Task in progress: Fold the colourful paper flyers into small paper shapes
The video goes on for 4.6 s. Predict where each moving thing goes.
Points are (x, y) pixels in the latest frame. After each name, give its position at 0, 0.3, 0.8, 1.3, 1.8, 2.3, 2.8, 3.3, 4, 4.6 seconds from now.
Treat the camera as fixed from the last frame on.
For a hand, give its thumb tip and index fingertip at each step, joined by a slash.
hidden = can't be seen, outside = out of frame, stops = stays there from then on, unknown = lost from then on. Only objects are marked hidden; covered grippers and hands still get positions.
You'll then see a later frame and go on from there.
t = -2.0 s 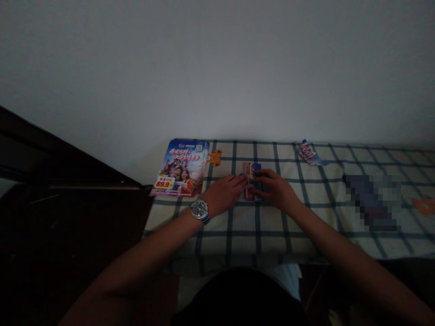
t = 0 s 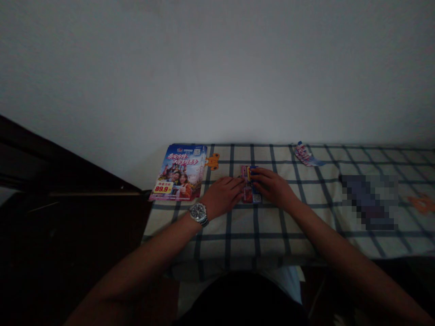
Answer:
folded colourful paper flyer: (250, 185) (250, 185) (247, 185) (242, 182) (243, 181) (244, 177) (245, 178) (244, 179) (242, 180) (241, 180)
left hand: (243, 195)/(247, 184) (244, 196)/(248, 185) (243, 193)/(246, 184) (242, 193)/(243, 179) (240, 191)/(242, 182) (240, 192)/(242, 180) (234, 182)/(238, 178) (232, 179)/(232, 167) (231, 179)/(232, 168) (244, 199)/(249, 192)
right hand: (256, 185)/(249, 179) (254, 184)/(247, 178) (254, 183)/(249, 179) (252, 188)/(247, 181) (251, 191)/(247, 181) (258, 184)/(250, 181) (262, 180)/(258, 177) (259, 179)/(258, 175) (255, 182)/(253, 167) (253, 183)/(250, 176)

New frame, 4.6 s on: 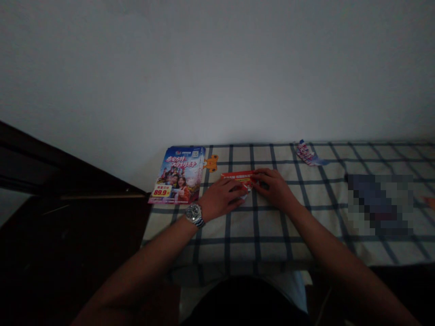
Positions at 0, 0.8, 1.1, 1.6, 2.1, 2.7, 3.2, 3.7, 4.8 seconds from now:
left hand: (244, 202)/(249, 194) (241, 193)/(242, 182) (240, 195)/(244, 182) (243, 203)/(247, 187) (242, 198)/(242, 188) (240, 194)/(241, 188) (240, 193)/(242, 189) (239, 187)/(243, 181) (241, 192)/(246, 185)
right hand: (254, 184)/(251, 177) (250, 195)/(244, 190) (252, 192)/(247, 187) (254, 188)/(246, 180) (252, 193)/(246, 184) (252, 194)/(248, 186) (253, 192)/(250, 188) (252, 187)/(251, 185) (252, 186)/(248, 181)

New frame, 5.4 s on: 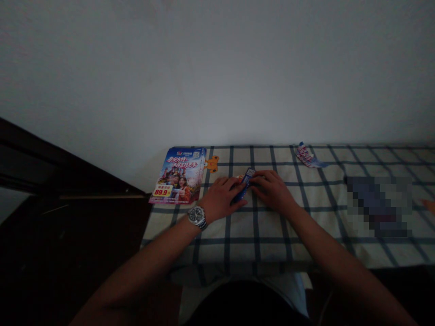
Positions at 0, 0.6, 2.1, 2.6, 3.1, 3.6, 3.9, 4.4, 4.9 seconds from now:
left hand: (246, 203)/(247, 185) (246, 205)/(248, 191) (236, 201)/(248, 194) (235, 200)/(247, 195) (236, 200)/(249, 192) stops
right hand: (253, 187)/(249, 182) (252, 190)/(246, 181) (250, 199)/(245, 181) (250, 199)/(245, 181) (249, 200)/(245, 181) (249, 199)/(245, 180) (249, 199)/(245, 181) (249, 199)/(245, 181) (255, 185)/(253, 184)

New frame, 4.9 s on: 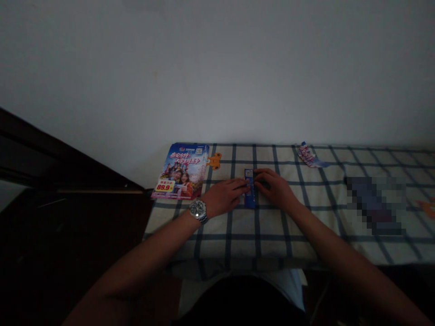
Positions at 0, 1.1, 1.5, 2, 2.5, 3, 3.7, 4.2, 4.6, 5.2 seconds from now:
right hand: (257, 183)/(254, 182) (254, 177)/(254, 177) (254, 169)/(253, 170) (256, 171)/(255, 171) (255, 184)/(254, 183) (254, 186)/(253, 185) (256, 201)/(253, 190) (256, 208)/(252, 191) (258, 209)/(253, 198) (259, 220)/(253, 212)

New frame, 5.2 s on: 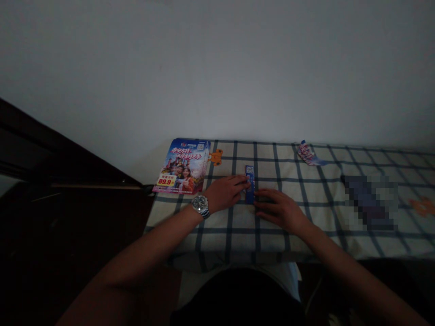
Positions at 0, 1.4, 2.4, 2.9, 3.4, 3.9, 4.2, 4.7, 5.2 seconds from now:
folded colourful paper flyer: (249, 185) (250, 185) (245, 175) (244, 174) (245, 177) stops
left hand: (240, 194)/(251, 185) (240, 195)/(251, 186) (243, 189)/(249, 183) (238, 184)/(243, 175) (240, 188)/(248, 180) (242, 189)/(247, 181) (242, 187)/(246, 181) (245, 188)/(246, 183) (243, 184)/(243, 183)
right hand: (259, 215)/(253, 207) (254, 181)/(248, 172) (255, 179)/(250, 171) (255, 179)/(252, 173) (252, 185)/(248, 179) (252, 186)/(249, 180) (251, 186)/(248, 181) (252, 185)/(249, 183) (252, 184)/(249, 179)

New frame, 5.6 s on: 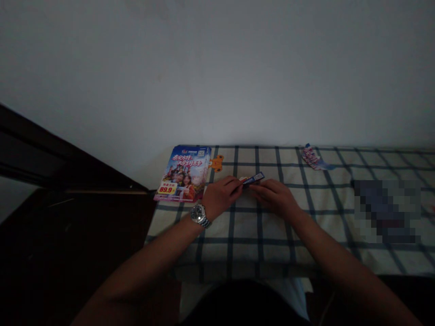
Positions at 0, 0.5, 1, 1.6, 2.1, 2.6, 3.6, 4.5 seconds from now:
folded colourful paper flyer: (249, 181) (249, 181) (248, 178) (247, 179) (244, 183) (245, 184) (246, 187) (246, 191)
right hand: (255, 195)/(247, 189) (254, 195)/(246, 189) (250, 192)/(244, 186) (253, 193)/(244, 189) (258, 190)/(248, 187) (255, 187)/(250, 186) (258, 188)/(253, 181) (259, 190)/(253, 186)

